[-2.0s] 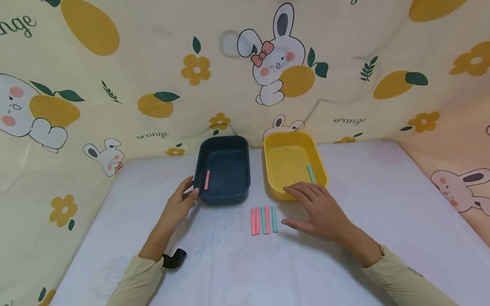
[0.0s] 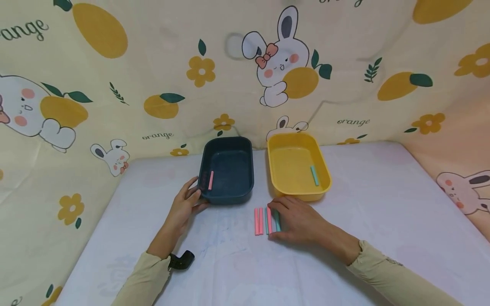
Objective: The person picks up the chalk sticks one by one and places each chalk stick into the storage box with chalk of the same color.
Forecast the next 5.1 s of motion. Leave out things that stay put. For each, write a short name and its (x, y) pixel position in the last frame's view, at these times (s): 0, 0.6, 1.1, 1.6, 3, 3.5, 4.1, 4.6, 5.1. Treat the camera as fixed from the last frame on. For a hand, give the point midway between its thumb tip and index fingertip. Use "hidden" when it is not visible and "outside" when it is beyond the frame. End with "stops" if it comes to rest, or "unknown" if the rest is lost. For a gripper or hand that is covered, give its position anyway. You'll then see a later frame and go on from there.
pink chalk stick: (269, 220) (268, 217) (266, 213) (259, 208) (238, 189) (228, 180) (216, 178) stops
right hand: (274, 221) (273, 218) (271, 213) (264, 208) (242, 189) (233, 181) (221, 179) stops

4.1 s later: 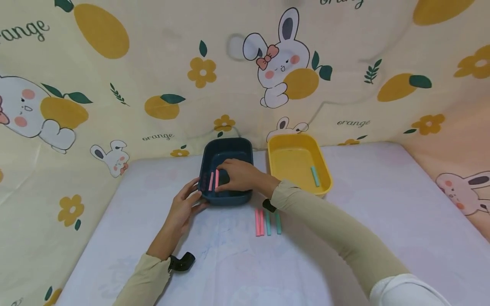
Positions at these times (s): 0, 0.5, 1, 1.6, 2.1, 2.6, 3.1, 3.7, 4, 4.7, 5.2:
right hand: (221, 180) (219, 180) (218, 182) (218, 180) (226, 179) (244, 189) (260, 209) (263, 223) stops

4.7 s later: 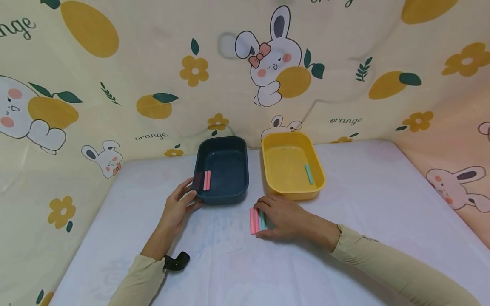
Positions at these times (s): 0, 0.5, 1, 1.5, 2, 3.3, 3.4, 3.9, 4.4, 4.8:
pink chalk stick: (256, 221) (256, 219) (256, 211) (253, 210) (252, 200) (237, 187) (236, 187) (232, 183) (224, 180) (218, 181)
right hand: (260, 221) (259, 221) (259, 213) (257, 211) (256, 201) (241, 187) (241, 186) (236, 183) (229, 180) (221, 181)

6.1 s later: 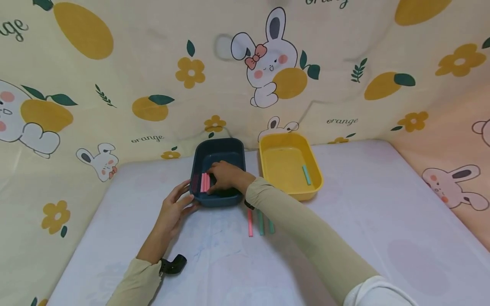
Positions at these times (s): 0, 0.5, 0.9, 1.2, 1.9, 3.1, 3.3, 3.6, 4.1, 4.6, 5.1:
pink chalk stick: (250, 224) (250, 224) (250, 224) (250, 224) (250, 224) (250, 223) (250, 223) (250, 223) (248, 216) (248, 209) (248, 203)
right hand: (212, 183) (208, 175) (220, 181) (230, 187) (246, 200) (254, 224) (254, 224) (254, 223) (253, 218) (252, 209) (253, 205)

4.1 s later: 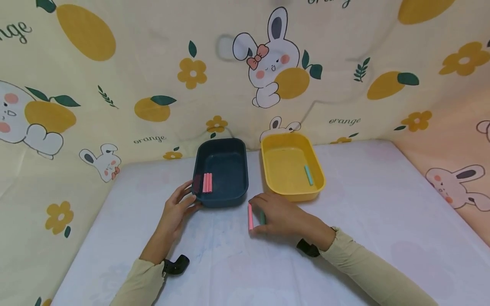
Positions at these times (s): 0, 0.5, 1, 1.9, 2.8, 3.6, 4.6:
pink chalk stick: (250, 217) (250, 210) (250, 204) (233, 192) (221, 183) (215, 182) (213, 182)
right hand: (255, 218) (254, 210) (255, 205) (238, 193) (225, 183) (219, 181) (216, 182)

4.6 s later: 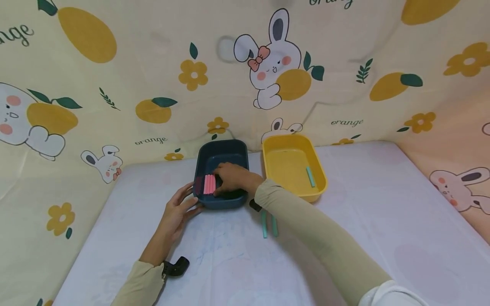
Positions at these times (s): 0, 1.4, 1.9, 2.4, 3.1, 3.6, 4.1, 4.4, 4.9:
left hand: (200, 190) (200, 190) (200, 190) (198, 188) (245, 192) (279, 213) (280, 220) stops
right hand: (217, 183) (290, 192) (316, 178) (319, 178) stops

